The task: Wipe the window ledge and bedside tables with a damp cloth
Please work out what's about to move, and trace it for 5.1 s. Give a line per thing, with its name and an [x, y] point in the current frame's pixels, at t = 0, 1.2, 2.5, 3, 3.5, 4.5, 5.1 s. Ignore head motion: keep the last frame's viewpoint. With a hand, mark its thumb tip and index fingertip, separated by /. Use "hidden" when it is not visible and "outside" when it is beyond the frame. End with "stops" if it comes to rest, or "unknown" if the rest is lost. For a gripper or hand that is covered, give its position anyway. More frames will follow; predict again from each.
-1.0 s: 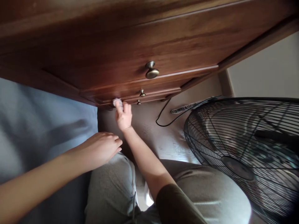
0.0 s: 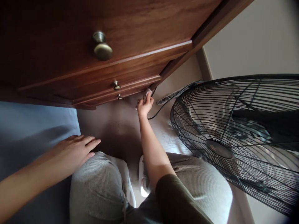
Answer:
pinkish-gray cleaning cloth: [147, 95] [105, 107] [162, 104] [112, 125] [121, 133] [191, 90] [70, 140]
empty wooden drawer with brass knob: [119, 95] [119, 95] [119, 107] [120, 104] [120, 100] hidden hidden
wooden drawer holding a turquoise package: [115, 79] [115, 79] [115, 79] [115, 79] [115, 79] [112, 105] [123, 100]
left hand: [95, 150]/[100, 141] [96, 141]/[102, 138] [126, 114]/[129, 115] unknown
right hand: [143, 100]/[148, 92] [107, 113]/[103, 104] [161, 109]/[158, 96] [90, 129]/[87, 125] [118, 134]/[108, 127] [187, 109]/[180, 86] [48, 156]/[30, 149]

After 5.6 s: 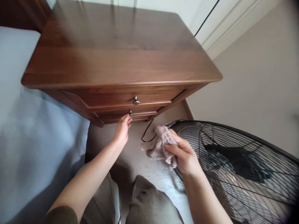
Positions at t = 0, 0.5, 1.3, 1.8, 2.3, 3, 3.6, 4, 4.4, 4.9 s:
pinkish-gray cleaning cloth: [161, 146] [201, 136] [178, 115] [41, 115] [154, 112] hidden [100, 15] [80, 55] outside [183, 21]
wooden drawer holding a brown case: [135, 98] [136, 97] [138, 113] [136, 109] [135, 96] hidden hidden hidden hidden hidden
left hand: [129, 113]/[131, 114] [141, 96]/[140, 108] [144, 131]/[148, 138] [136, 126]/[146, 128] [132, 108]/[146, 111] unknown
right hand: [165, 143]/[158, 136] [203, 133]/[201, 123] [182, 127]/[174, 108] [39, 137]/[40, 120] [176, 122]/[163, 98] unknown

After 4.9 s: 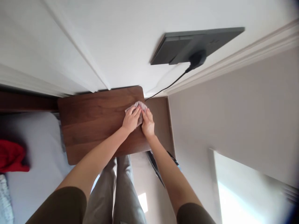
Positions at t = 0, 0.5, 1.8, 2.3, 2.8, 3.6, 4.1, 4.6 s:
pinkish-gray cleaning cloth: [138, 112] [139, 158] [245, 41] [211, 39] [200, 37] [162, 80] hidden hidden
left hand: [139, 115]/[141, 109] [128, 149]/[133, 149] [232, 79]/[217, 65] [202, 83]/[193, 69] [191, 84]/[185, 69] [139, 111]/[136, 93] unknown
right hand: [145, 116]/[141, 109] [147, 159]/[146, 150] [250, 28]/[232, 22] [214, 31]/[205, 13] [199, 30]/[192, 8] [180, 48]/[168, 42] unknown

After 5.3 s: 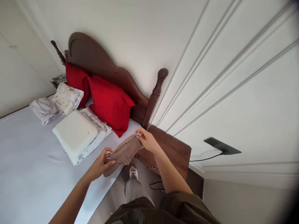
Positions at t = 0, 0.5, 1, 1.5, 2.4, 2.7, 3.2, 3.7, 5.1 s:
pinkish-gray cleaning cloth: [125, 152] [165, 90] [161, 77] [157, 98] [133, 85] [120, 72] [104, 55] [90, 43] [132, 89]
left hand: [114, 161]/[111, 155] [158, 95]/[156, 96] [157, 84]/[157, 81] [149, 105]/[151, 102] [128, 87]/[129, 84] [116, 75]/[115, 72] [99, 58]/[98, 55] [87, 49]/[85, 47] unknown
right hand: [137, 138]/[134, 136] [176, 79]/[176, 75] [163, 66]/[162, 67] [157, 95]/[163, 94] [133, 79]/[135, 79] [113, 66]/[118, 67] [96, 45]/[102, 48] [81, 37]/[87, 37] [133, 81]/[135, 83]

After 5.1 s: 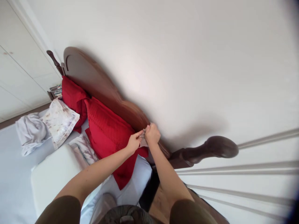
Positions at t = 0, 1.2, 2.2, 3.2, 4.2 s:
pinkish-gray cleaning cloth: [145, 137] hidden hidden hidden outside

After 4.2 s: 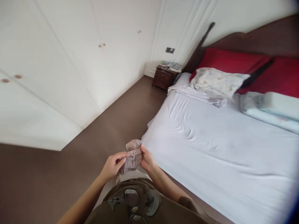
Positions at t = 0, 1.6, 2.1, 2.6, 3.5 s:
pinkish-gray cleaning cloth: [132, 156] [194, 38] [215, 21] [216, 26] [208, 47]
left hand: [127, 160]/[130, 158] [188, 39]/[190, 40] [210, 26]/[212, 26] [210, 30]/[213, 29] [206, 48]/[207, 48]
right hand: [140, 145]/[138, 146] [199, 35]/[199, 37] [216, 19]/[216, 19] [221, 21]/[217, 25] [208, 44]/[207, 44]

